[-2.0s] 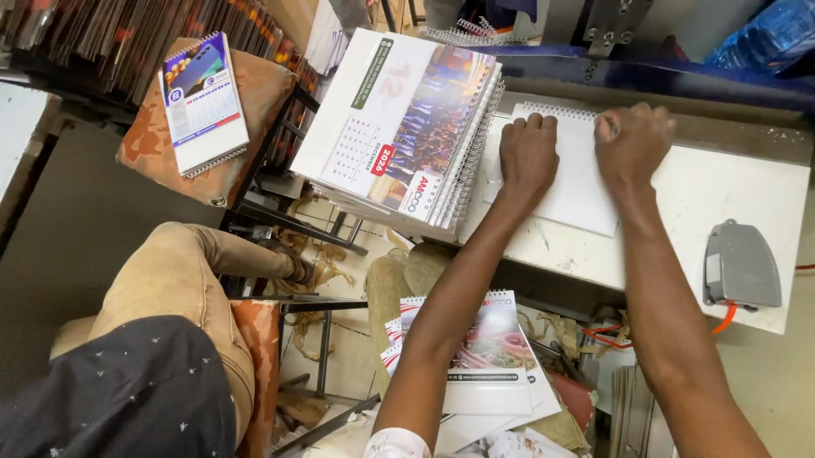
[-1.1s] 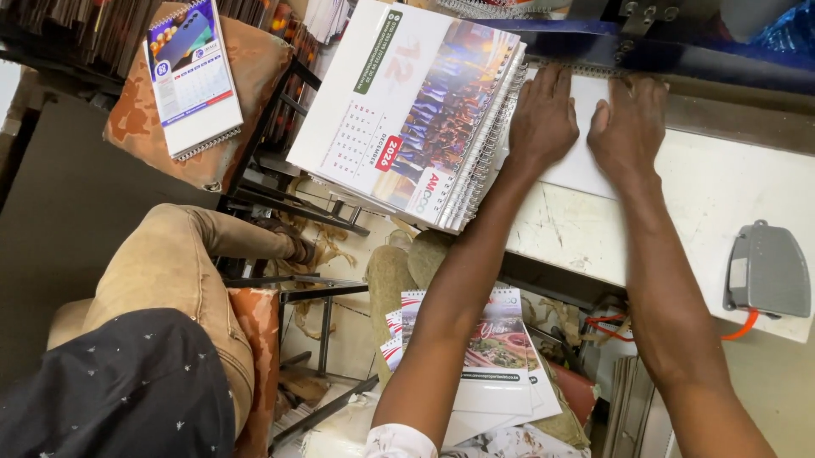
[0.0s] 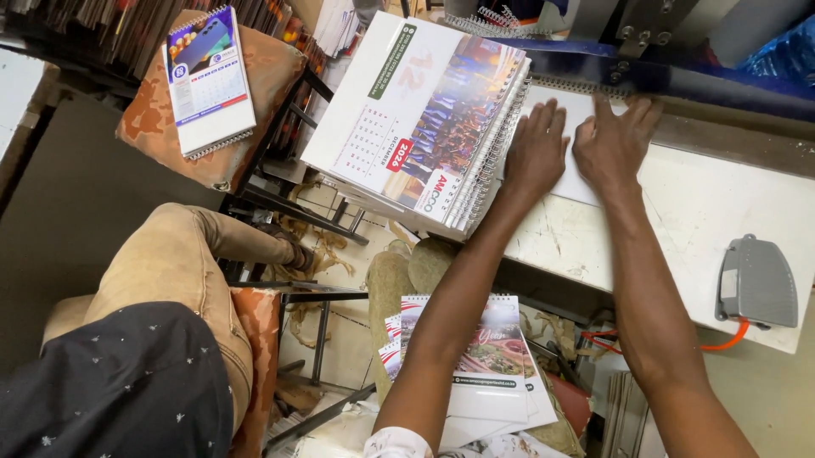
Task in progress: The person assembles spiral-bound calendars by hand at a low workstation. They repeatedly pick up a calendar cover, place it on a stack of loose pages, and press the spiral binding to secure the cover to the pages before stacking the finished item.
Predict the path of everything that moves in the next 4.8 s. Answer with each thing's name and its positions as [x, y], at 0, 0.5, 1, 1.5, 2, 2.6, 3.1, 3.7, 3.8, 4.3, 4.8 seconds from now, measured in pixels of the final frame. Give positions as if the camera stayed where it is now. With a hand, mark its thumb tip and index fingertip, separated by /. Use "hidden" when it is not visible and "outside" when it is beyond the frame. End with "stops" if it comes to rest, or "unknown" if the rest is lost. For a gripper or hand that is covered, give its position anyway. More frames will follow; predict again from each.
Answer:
spiral-bound desk calendar: [572, 142] [559, 150] [578, 147] [576, 153] [570, 151] [626, 287] [629, 358] [508, 345] [516, 358] [480, 286] [487, 299]
left hand: [568, 136]/[563, 111] [558, 192]/[560, 175] [558, 194]/[564, 174] [555, 197]/[562, 175] [557, 190]/[557, 171] [518, 318]/[543, 262] [505, 385]/[540, 359] [413, 365]/[399, 357] [422, 376]/[420, 380] [373, 332]/[398, 334] [375, 332]/[395, 366]
right hand: [590, 120]/[599, 98] [588, 125]/[598, 99] [733, 238]/[748, 252] [720, 240]/[748, 243] [618, 215]/[591, 215] [685, 395]/[712, 332] [674, 385]/[688, 333] [571, 363]/[577, 387] [581, 367]/[569, 342] [579, 361]/[575, 318] [572, 365]/[576, 310]

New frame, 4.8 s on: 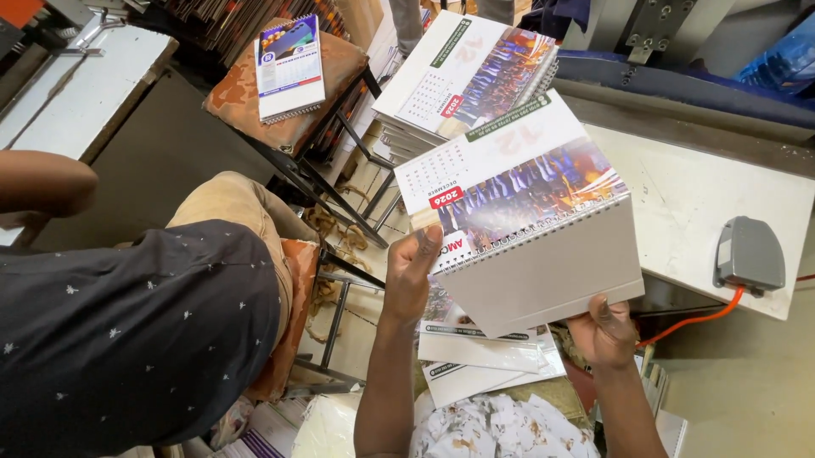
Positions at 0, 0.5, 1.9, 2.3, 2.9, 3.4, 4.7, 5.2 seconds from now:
spiral-bound desk calendar: [525, 223] [526, 189] [544, 235] [567, 211] [502, 251] [494, 340] hidden hidden
left hand: [431, 232]/[444, 267] [466, 254]/[457, 252] [464, 269]/[451, 257] [463, 253]/[457, 229] [415, 235]/[412, 195] [442, 285]/[409, 255] [522, 292]/[527, 283] [471, 276]/[472, 275]
right hand: [595, 294]/[599, 251] [596, 286]/[600, 250] [581, 265]/[597, 240] [595, 282]/[610, 230] [641, 272]/[558, 249] [557, 338]/[577, 314] unknown

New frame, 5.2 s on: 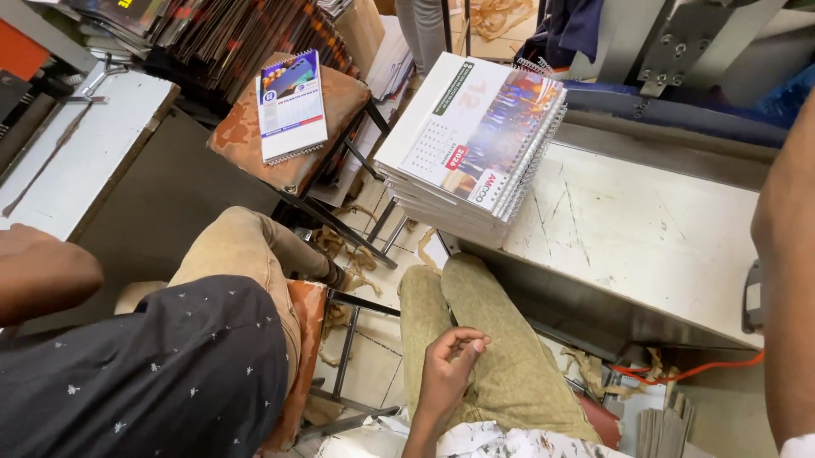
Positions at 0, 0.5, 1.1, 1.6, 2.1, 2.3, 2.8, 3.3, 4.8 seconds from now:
spiral-bound desk calendar: [470, 132] [465, 137] [482, 123] [682, 249] [602, 175] [609, 169] stops
left hand: [484, 344]/[485, 339] [513, 229]/[502, 214] [505, 181]/[511, 189] [609, 167]/[654, 168] [590, 179]/[599, 161] [596, 173]/[606, 151] [594, 135]/[591, 115] [599, 135]/[583, 113] [595, 209]/[590, 196]

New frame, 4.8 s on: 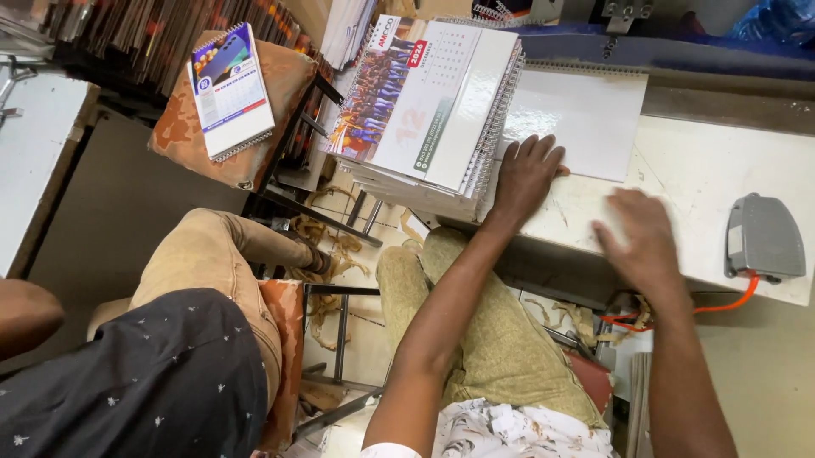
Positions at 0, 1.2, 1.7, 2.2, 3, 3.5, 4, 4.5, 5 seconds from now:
spiral-bound desk calendar: [573, 121] [567, 118] [715, 189] [519, 308] [477, 359] stops
spiral-bound desk calendar: [422, 104] [422, 104] [422, 104] [422, 104] [423, 96] [415, 98] [662, 195] [631, 189] [649, 179]
left hand: [565, 169]/[559, 155] [563, 185]/[556, 179] [544, 261]/[562, 276] [462, 295]/[461, 277] [316, 170]/[285, 148] [345, 133]/[332, 111] [662, 270]/[690, 274] [596, 199]/[603, 205] [595, 176]/[600, 196]
right hand: [595, 227]/[606, 197] [598, 150]/[575, 159] [757, 291]/[771, 221] [575, 391]/[549, 385] [441, 205]/[437, 187] [447, 208]/[448, 171] [677, 214]/[670, 209] [631, 203]/[635, 200] [675, 178]/[685, 187]

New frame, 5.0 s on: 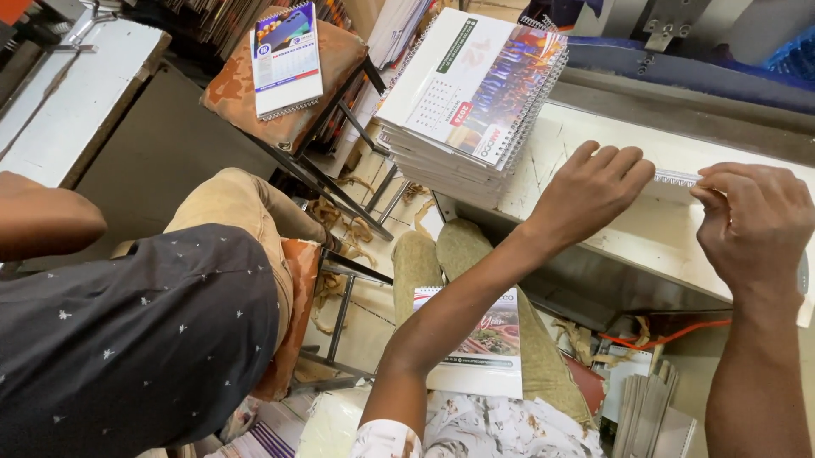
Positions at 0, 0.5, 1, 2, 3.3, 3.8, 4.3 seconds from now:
spiral-bound desk calendar: [672, 186] [649, 178] [663, 183] [623, 207] [615, 139] [613, 137] [610, 135]
left hand: [626, 161]/[629, 179] [587, 157]/[596, 165] [599, 170]/[598, 162] [588, 137]/[603, 133] [603, 111]/[606, 92] [607, 102]/[605, 79] [602, 119]/[603, 97]
right hand: [700, 173]/[708, 184] [703, 164]/[713, 175] [737, 173]/[735, 180] [691, 159]/[690, 161] [636, 114]/[646, 102] [635, 111]/[647, 85] [630, 107]/[651, 88]

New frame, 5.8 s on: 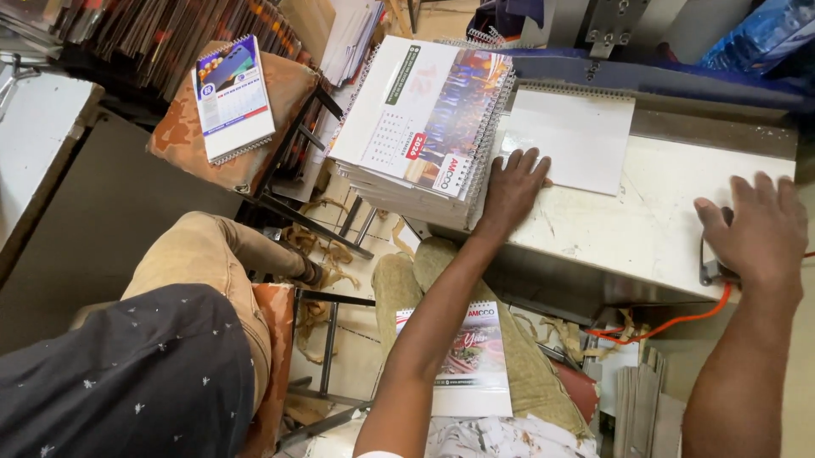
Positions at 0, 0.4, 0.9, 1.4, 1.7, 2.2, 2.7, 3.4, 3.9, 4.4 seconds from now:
spiral-bound desk calendar: [568, 139] [568, 141] [556, 132] [641, 203] [639, 231] [466, 335] [460, 341] stops
spiral-bound desk calendar: [422, 116] [422, 116] [422, 116] [422, 116] [422, 116] [422, 116] [420, 109] [408, 104] [433, 105] [672, 180]
left hand: [547, 181]/[546, 160] [546, 180]/[545, 160] [545, 171]/[537, 154] [506, 221]/[526, 259] [494, 197]/[541, 191] [407, 314]/[372, 280] [462, 189]/[453, 177] [411, 192]/[416, 182] [435, 181]/[434, 175] [618, 112]/[643, 113]
right hand: [702, 200]/[736, 179] [701, 206]/[730, 198] [585, 172]/[560, 175] [661, 256]/[658, 225] [646, 299]/[663, 264] [588, 361]/[563, 310] [487, 281]/[475, 258] [468, 125]/[459, 118] [495, 132]/[497, 135] [757, 131]/[753, 130]

